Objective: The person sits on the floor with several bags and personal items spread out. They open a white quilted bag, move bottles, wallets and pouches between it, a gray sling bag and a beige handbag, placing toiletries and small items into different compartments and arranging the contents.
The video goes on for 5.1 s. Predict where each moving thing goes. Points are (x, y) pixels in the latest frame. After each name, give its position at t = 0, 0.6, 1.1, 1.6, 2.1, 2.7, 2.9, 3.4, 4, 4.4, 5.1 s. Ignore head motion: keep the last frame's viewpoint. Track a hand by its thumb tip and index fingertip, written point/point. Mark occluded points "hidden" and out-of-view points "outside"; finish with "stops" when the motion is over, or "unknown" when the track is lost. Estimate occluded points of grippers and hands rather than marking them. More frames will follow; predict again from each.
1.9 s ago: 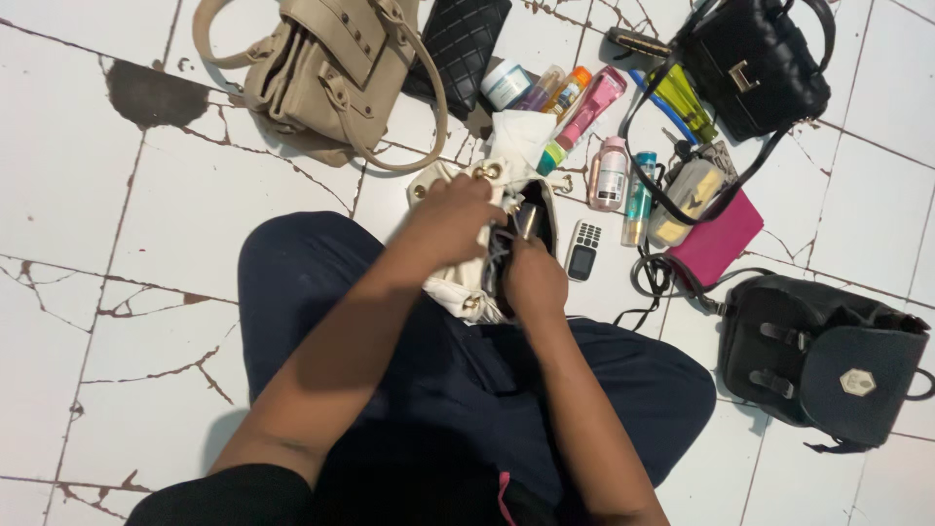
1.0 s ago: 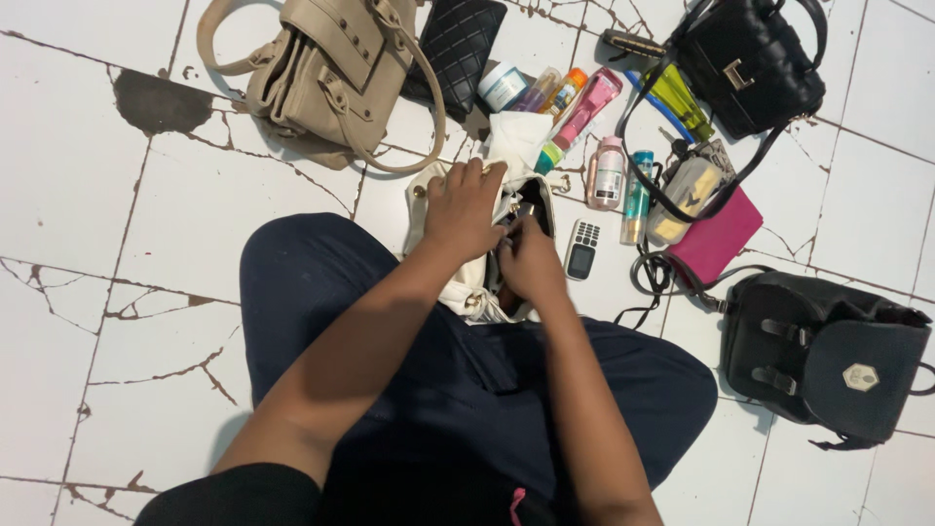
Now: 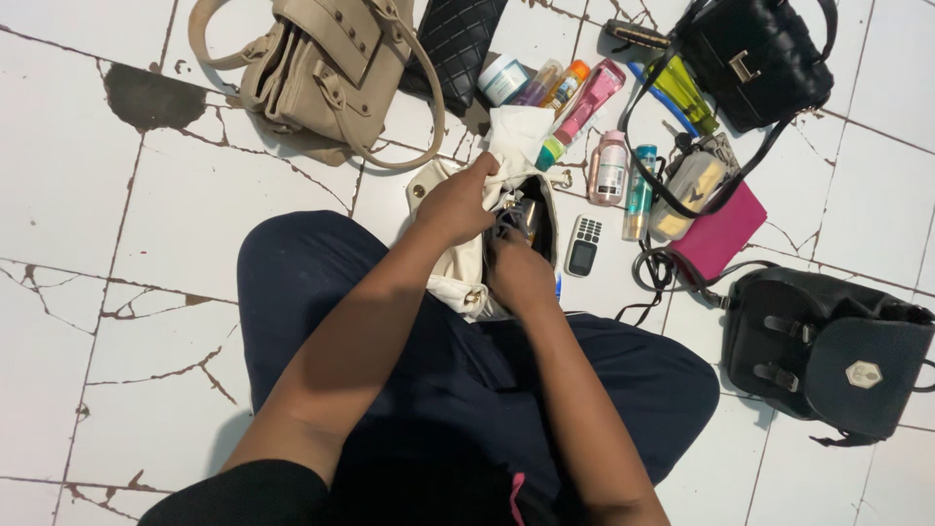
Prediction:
white quilted bag: (484, 245) (479, 252) (479, 250) (478, 250) (477, 248) (478, 250) (480, 251) (478, 251) (477, 246) (480, 239) (502, 232)
left hand: (487, 218)/(492, 172) (497, 198)/(503, 196) (495, 205)/(495, 202) (495, 204)/(488, 202) (497, 192)/(494, 198) (495, 192)/(494, 195) (499, 197)/(498, 201) (517, 206)/(501, 211) (510, 204)/(500, 206) (470, 209)/(423, 221) (456, 193)/(452, 195)
right hand: (501, 260)/(496, 248) (503, 211)/(512, 207) (506, 223)/(522, 214) (504, 259)/(499, 250) (501, 211)/(505, 200) (509, 206)/(514, 195) (513, 216)/(514, 208) (518, 217)/(524, 215) (503, 310)/(502, 303) (533, 263)/(539, 266) (592, 259)/(581, 265)

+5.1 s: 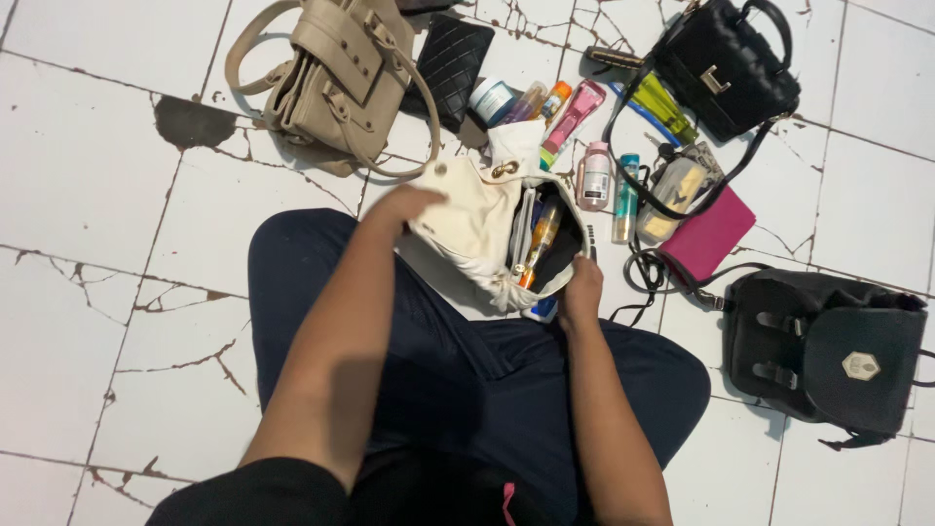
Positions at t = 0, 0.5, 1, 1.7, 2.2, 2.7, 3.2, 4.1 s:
white quilted bag: (494, 234) (477, 203) (509, 195) (518, 228) (524, 159) (511, 155) stops
left hand: (451, 198)/(448, 203) (466, 172)/(470, 156) (462, 272)/(472, 173) (460, 299)/(456, 213) (494, 228)/(450, 162) (481, 178)/(441, 142) stops
right hand: (578, 257)/(568, 263) (483, 256)/(476, 243) (519, 230)/(530, 218) (522, 273)/(542, 261) (517, 215)/(530, 192) (520, 213)/(521, 198) (502, 202)/(503, 188) (502, 216)/(503, 201)

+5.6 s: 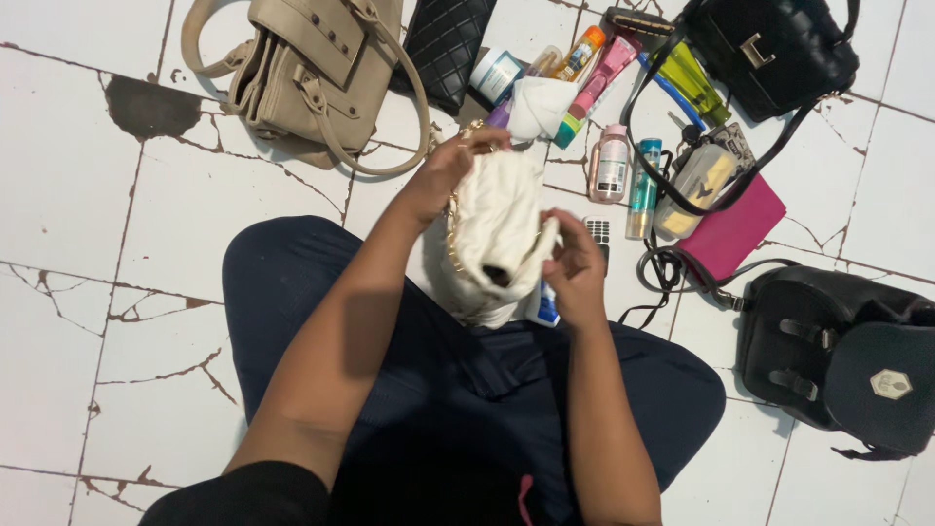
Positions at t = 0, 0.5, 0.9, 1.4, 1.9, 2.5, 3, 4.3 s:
white quilted bag: (494, 231) (492, 275) (489, 289) (494, 269) (535, 203) (517, 222) (535, 201) (641, 10)
left hand: (474, 156)/(504, 150) (499, 241)/(510, 222) (503, 261)/(516, 241) (509, 223)/(513, 204) (500, 164)/(492, 157) (458, 245)/(437, 186) (482, 222)/(465, 138) outside
right hand: (545, 261)/(555, 214) (547, 300)/(550, 289) (532, 307)/(534, 293) (533, 298)/(560, 237) (554, 233)/(552, 219) (583, 251)/(599, 254) (576, 239)/(592, 229) (692, 20)/outside

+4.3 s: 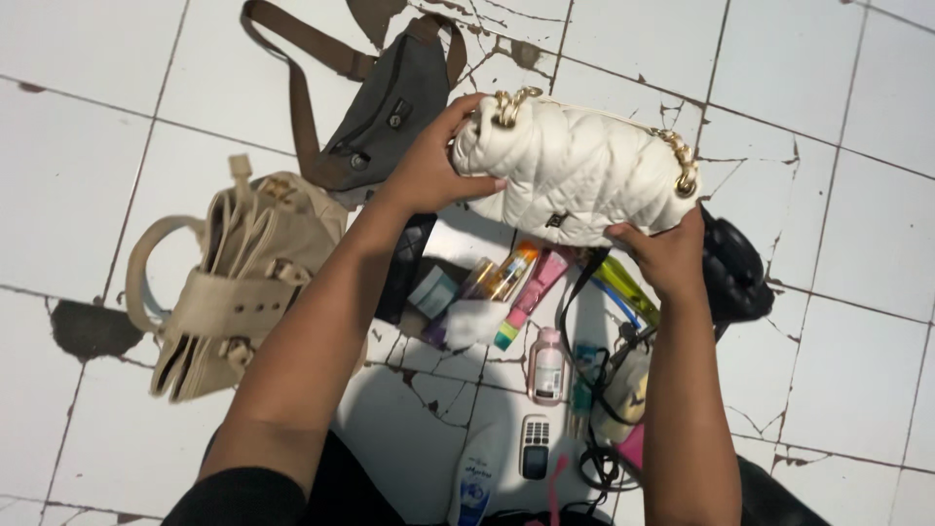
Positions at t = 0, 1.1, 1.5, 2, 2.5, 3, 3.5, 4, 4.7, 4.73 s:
white quilted bag: (576, 169) (527, 183) stops
gray sling bag with brown strap: (387, 111) (418, 108) (411, 116) (421, 214) (463, 342) (448, 368) (463, 369) (451, 404) (456, 386) (457, 386)
left hand: (499, 186)/(488, 102) (410, 144)/(367, 108) (419, 143)/(386, 121) (386, 244)/(390, 238) (448, 335)/(451, 305) (453, 375)/(443, 338) (463, 406)/(442, 351) (430, 467)/(441, 405) (460, 381)/(452, 349) (458, 381)/(452, 349)
right hand: (606, 227)/(640, 179) (439, 198)/(443, 191) (428, 165)/(441, 154) (430, 268)/(464, 236) (485, 389)/(519, 349) (461, 425)/(485, 400) (446, 434)/(451, 418) (496, 391)/(496, 384) (466, 382)/(482, 391) (472, 382)/(486, 391)

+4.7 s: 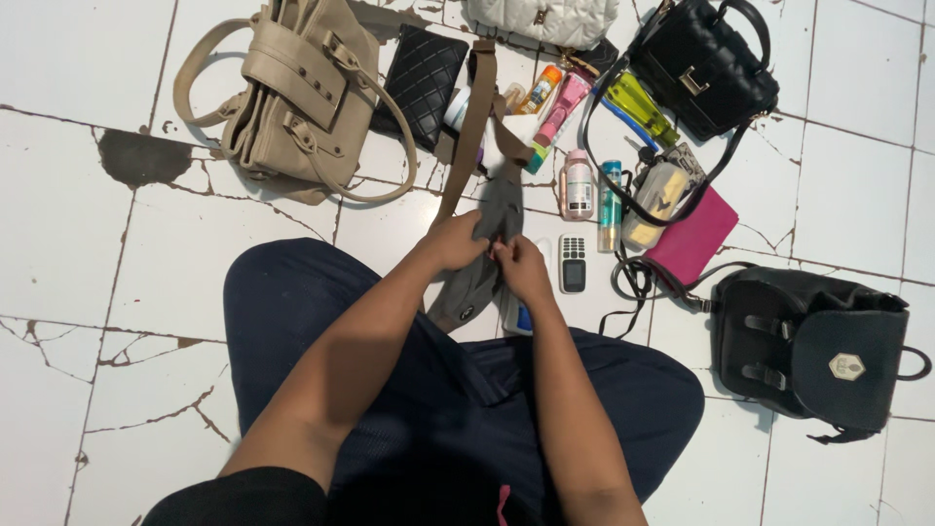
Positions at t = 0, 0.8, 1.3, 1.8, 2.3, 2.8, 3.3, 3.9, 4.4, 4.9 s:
gray sling bag with brown strap: (484, 245) (478, 245) (472, 252) (470, 244) (479, 242) (478, 241) (482, 237) (477, 232) (478, 240) (474, 221)
small white keypad phone: (573, 264) (572, 254) (497, 244) (472, 255) hidden hidden hidden hidden hidden hidden
black charger with cable: (633, 282) (633, 282) (633, 282) (633, 282) (631, 273) (657, 262) (578, 264) (594, 265) (590, 265) (579, 273)
left hand: (485, 240)/(476, 217) (476, 231)/(465, 213) (486, 218)/(475, 231) (483, 227)/(469, 206) (466, 250)/(454, 213) (471, 245)/(458, 213) (485, 246)/(478, 191) (499, 244)/(495, 224) (465, 240)/(440, 227) (475, 220)/(463, 213)
right hand: (497, 243)/(510, 253) (557, 256)/(588, 244) (505, 243)/(504, 251) (481, 256)/(487, 252) (614, 262)/(640, 255) (697, 242)/(695, 247) (536, 344)/(537, 345) (629, 259)/(635, 256) (577, 279)/(588, 267) (583, 273)/(600, 256)

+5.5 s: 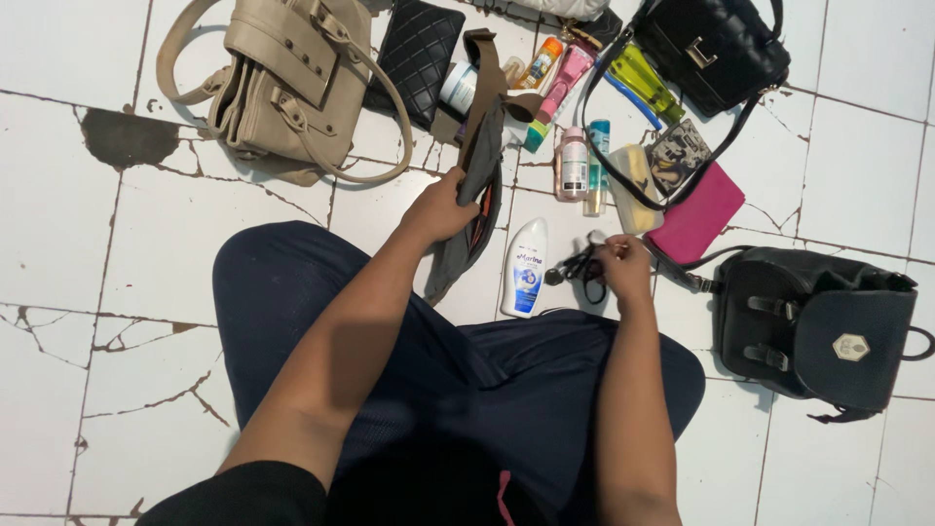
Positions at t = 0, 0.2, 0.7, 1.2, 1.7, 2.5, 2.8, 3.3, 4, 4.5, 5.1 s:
gray sling bag with brown strap: (473, 205) (474, 203) (472, 203) (479, 207) (492, 225) (493, 247) (499, 254) (491, 251) (475, 229) (470, 231) (457, 213)
black charger with cable: (580, 264) (561, 259) (571, 248) (570, 234) (493, 225) hidden hidden (495, 256) (477, 232) (467, 235) (454, 202)
left hand: (475, 209)/(463, 178) (475, 212)/(464, 178) (476, 199)/(466, 181) (483, 199)/(468, 200) (480, 202)/(463, 202) (487, 220)/(480, 231) (494, 249)/(488, 236) (497, 219)/(487, 205) (465, 224)/(456, 177) (483, 193)/(462, 166) (461, 164)/(445, 161)
right hand: (594, 256)/(602, 244) (559, 276)/(566, 251) (566, 257)/(572, 248) (574, 213)/(573, 208) (488, 234)/(513, 211) (488, 253)/(497, 243) (505, 274)/(515, 263) (530, 241)/(526, 236) (526, 181)/(538, 138) (539, 126)/(549, 126) (523, 114)/(546, 122)

